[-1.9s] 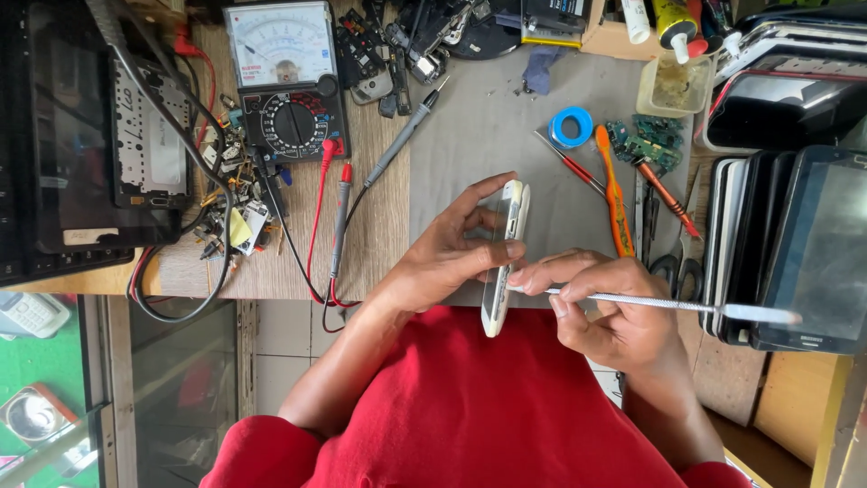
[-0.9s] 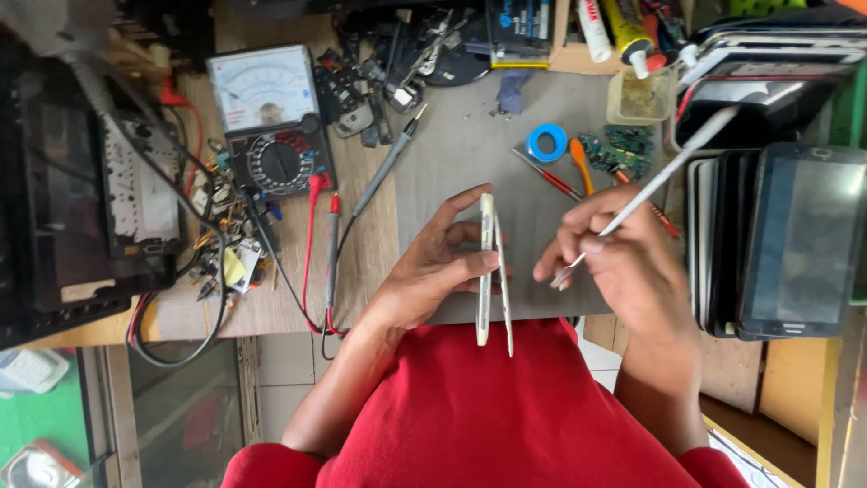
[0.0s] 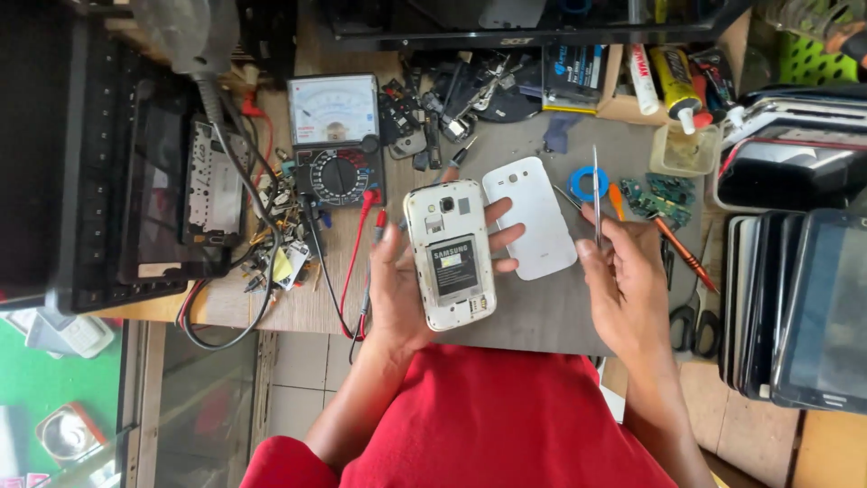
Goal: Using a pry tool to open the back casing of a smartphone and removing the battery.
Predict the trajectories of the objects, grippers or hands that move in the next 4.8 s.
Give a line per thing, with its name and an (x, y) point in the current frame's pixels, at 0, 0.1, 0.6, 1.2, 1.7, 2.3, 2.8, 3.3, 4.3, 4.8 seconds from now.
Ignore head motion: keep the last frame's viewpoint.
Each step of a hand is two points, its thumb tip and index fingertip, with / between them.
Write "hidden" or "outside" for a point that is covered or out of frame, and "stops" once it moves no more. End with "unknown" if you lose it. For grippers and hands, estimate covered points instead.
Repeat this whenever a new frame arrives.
white Samsung smartphone: (451, 255) (452, 253) (462, 261) (478, 285) (493, 302) (483, 328) (494, 326) (505, 254) (520, 256) (537, 247)
thin metal pry tool: (597, 210) (580, 222) (587, 244) stops
Samsung phone battery: (454, 266) (455, 265) (467, 275) (489, 302) (507, 313) hidden hidden (508, 271) (511, 269) (530, 254)
left hand: (391, 227)/(456, 172) (367, 213)/(462, 168) (364, 241)/(464, 174) (435, 350)/(466, 224) (428, 364)/(476, 246) (432, 413)/(463, 283) (452, 404)/(475, 284) (455, 250)/(451, 192) (525, 300)/(512, 253) (528, 302)/(575, 266)
right hand: (584, 249)/(590, 221) (582, 263)/(576, 239) (591, 306)/(582, 285) (561, 311)/(551, 315) (546, 313)/(526, 290) (521, 307)/(499, 314) (520, 304)/(510, 312) (528, 315)/(530, 282) (534, 325)/(536, 308) (535, 315)/(544, 288)

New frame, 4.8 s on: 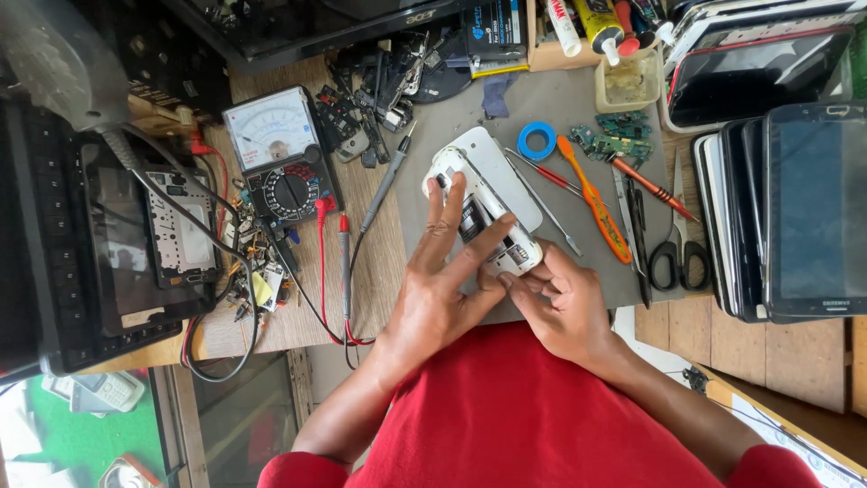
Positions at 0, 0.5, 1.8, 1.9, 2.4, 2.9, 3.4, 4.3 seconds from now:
white Samsung smartphone: (482, 213) (489, 201) (479, 209) (484, 207) (500, 205) (578, 162) stops
white phone back cover: (499, 179) (499, 179) (499, 179) (499, 179) (499, 179) (499, 179) (486, 190) (452, 175)
Samsung phone battery: (477, 221) (486, 215) hidden hidden (473, 235) (454, 209) (471, 197) (446, 180)
left hand: (482, 269)/(511, 222) (492, 259)/(470, 220) (478, 269)/(446, 218) (477, 267)/(452, 219) (473, 251)/(469, 206) (469, 218)/(457, 183) (521, 243)/(494, 191) (467, 204)/(459, 186)
right hand: (501, 281)/(504, 252) (514, 275)/(515, 243) (514, 260)/(498, 265) (514, 261)/(501, 255) (532, 256)/(537, 237) (631, 216)/(628, 198) stops

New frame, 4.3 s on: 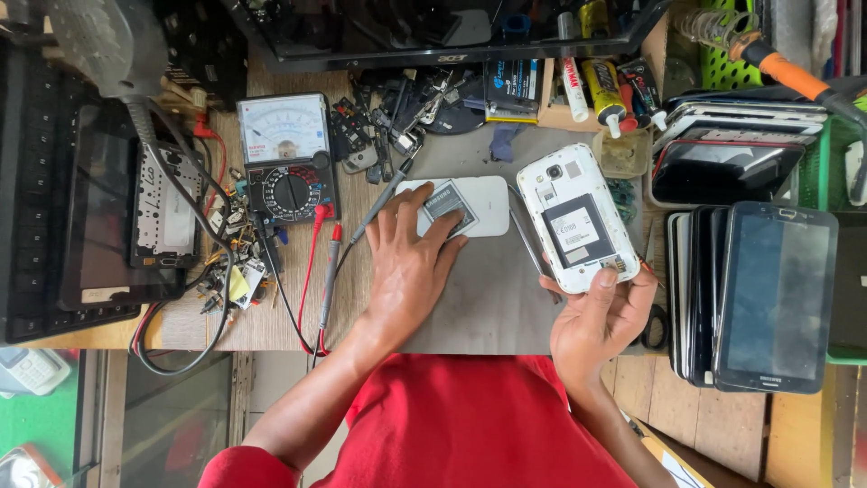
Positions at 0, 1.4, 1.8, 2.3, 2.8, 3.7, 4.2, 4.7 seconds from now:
white Samsung smartphone: (577, 218) (546, 215) (491, 238) (450, 259) (444, 275) (425, 286) (399, 274) (403, 284)
Samsung phone battery: (448, 210) (431, 207) stops
left hand: (462, 236)/(458, 217) (534, 263)/(459, 176) (509, 255)/(454, 175) (346, 222)/(469, 177) (371, 212)/(463, 200) (350, 236)/(462, 246) (310, 232)/(418, 233) (314, 251)/(432, 252)
right hand: (613, 273)/(614, 256) (570, 279)/(583, 265) (514, 292)/(524, 268) (463, 332)/(470, 314) (516, 326)/(515, 302) (508, 304)/(501, 295) (502, 299)/(494, 294) (499, 299)/(490, 293)

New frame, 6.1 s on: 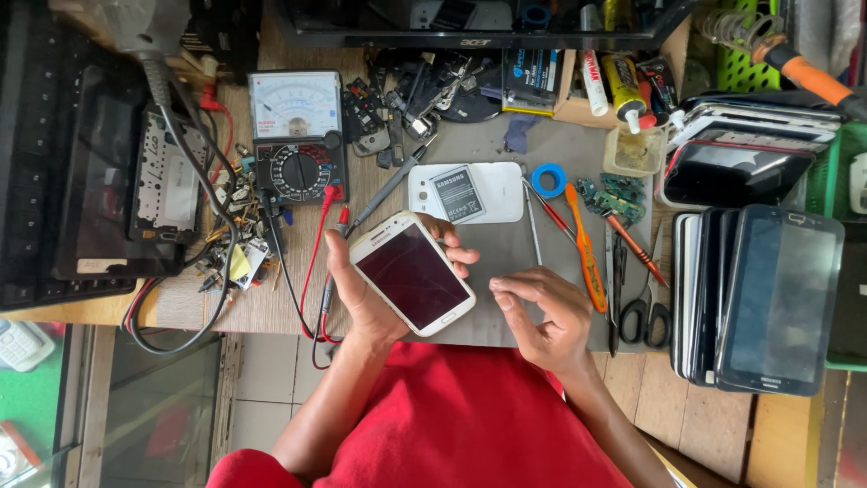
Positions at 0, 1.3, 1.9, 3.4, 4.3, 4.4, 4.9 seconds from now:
white Samsung smartphone: (410, 272) (427, 219) (435, 230) (457, 262) (441, 278) (447, 280) (467, 258)
Samsung phone battery: (457, 194) (462, 263) (444, 264) (449, 280) hidden hidden hidden
left hand: (325, 240)/(438, 239) (424, 231)/(406, 193) (431, 241)/(419, 203) (469, 272)/(453, 231) (437, 256)/(446, 204) (438, 253)/(453, 203) (503, 272)/(445, 169)
right hand: (501, 289)/(496, 284) (473, 286)/(479, 261) (473, 281)/(472, 257) (478, 296)/(491, 264) (478, 315)/(483, 276) (481, 305)/(516, 240) (498, 291)/(502, 266)

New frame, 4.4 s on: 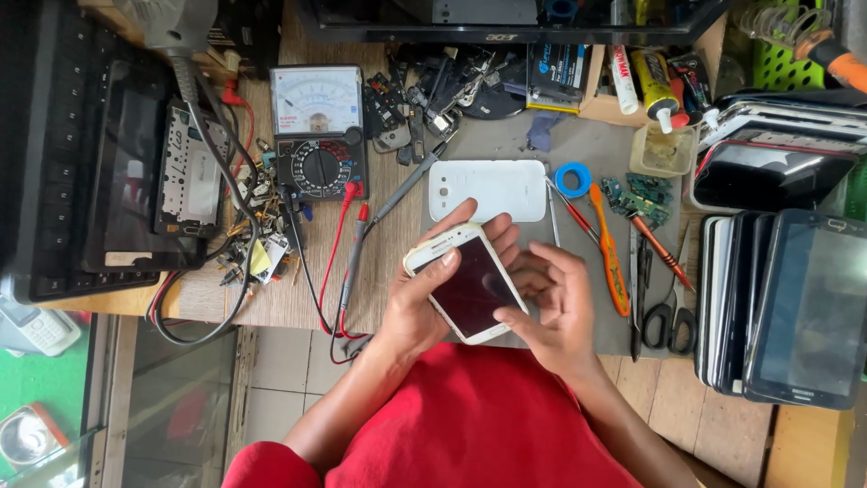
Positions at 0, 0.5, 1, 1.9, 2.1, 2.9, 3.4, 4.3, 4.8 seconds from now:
white Samsung smartphone: (466, 283) (488, 262) (522, 276) (522, 283) (523, 282) (517, 288) (517, 289) (491, 311) (495, 319)
left hand: (459, 257)/(474, 205) (524, 277)/(467, 171) (552, 316)/(541, 200) (551, 320)/(552, 229) (552, 320)/(550, 229) (549, 326)/(548, 244) (549, 324)/(551, 249) (480, 299)/(538, 224) (478, 264)/(560, 284)
right hand: (499, 309)/(538, 244) (517, 295)/(522, 270) (555, 291)/(551, 280) (557, 310)/(553, 297) (561, 312)/(554, 297) (555, 321)/(551, 305) (555, 321)/(551, 305) (560, 314)/(556, 292) (560, 319)/(548, 301)

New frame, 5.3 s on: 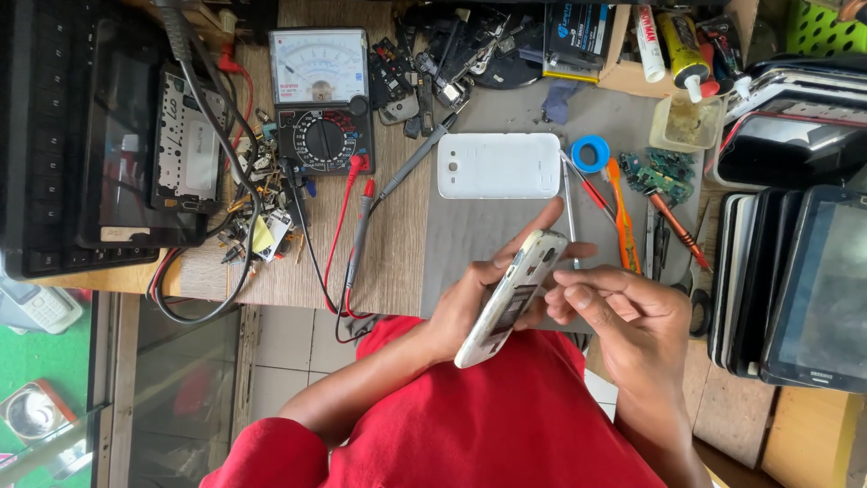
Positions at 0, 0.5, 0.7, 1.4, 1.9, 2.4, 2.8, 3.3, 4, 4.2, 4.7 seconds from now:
white Samsung smartphone: (511, 298) (518, 300) (517, 297) (529, 280) (519, 268) (509, 261) (476, 229) (459, 259) (455, 246) (461, 252) (443, 241)
Samsung phone battery: (511, 310) hidden hidden hidden hidden hidden hidden (469, 268) (473, 263) (479, 269) (464, 256)
left hand: (518, 264)/(559, 204) (516, 264)/(553, 202) (518, 258)/(547, 200) (543, 264)/(542, 200) (535, 259)/(530, 189) (526, 248)/(497, 176) (490, 221)/(423, 166) (435, 210)/(464, 166) (444, 270)/(436, 176) (446, 283)/(435, 192) (433, 244)/(396, 171)
right hand: (571, 289)/(562, 273) (549, 307)/(541, 286) (549, 300)/(540, 283) (561, 276)/(558, 279) (550, 269)/(548, 266) (540, 269)/(541, 251) (503, 325)/(508, 269) (490, 359)/(481, 318) (559, 267)/(544, 267) (526, 293)/(500, 293) (545, 271)/(542, 284)

